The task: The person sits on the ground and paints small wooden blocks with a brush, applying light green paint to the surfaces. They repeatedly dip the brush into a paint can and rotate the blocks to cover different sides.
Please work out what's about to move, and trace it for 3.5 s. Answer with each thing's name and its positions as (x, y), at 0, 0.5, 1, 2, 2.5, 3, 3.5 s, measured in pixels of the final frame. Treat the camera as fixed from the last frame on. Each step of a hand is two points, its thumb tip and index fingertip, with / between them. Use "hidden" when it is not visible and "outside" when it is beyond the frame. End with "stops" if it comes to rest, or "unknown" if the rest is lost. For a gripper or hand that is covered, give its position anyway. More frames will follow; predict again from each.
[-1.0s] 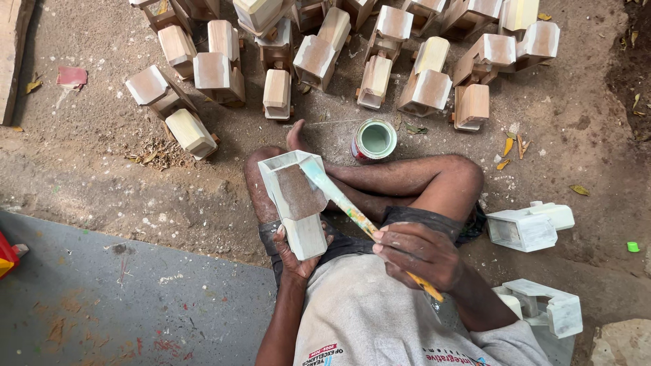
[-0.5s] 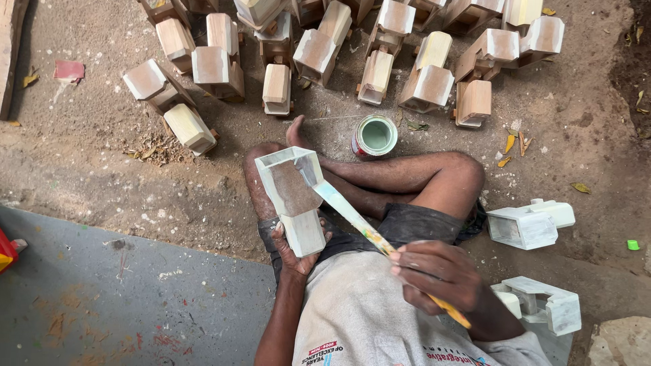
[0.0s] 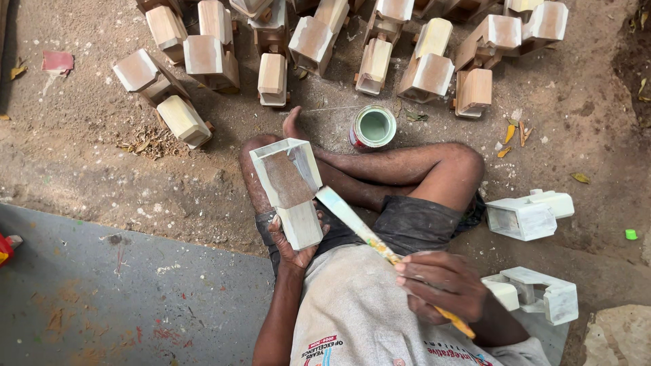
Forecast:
paintbrush with yellow handle: (384, 250) (377, 238) (362, 234) (430, 151) (392, 128) (397, 124) (423, 129)
right hand: (409, 288)/(402, 276) (404, 287)/(400, 273) (389, 285)/(386, 272) (436, 159)/(444, 152) (380, 130)/(382, 123) (391, 124)/(394, 120) (431, 129)/(436, 127)

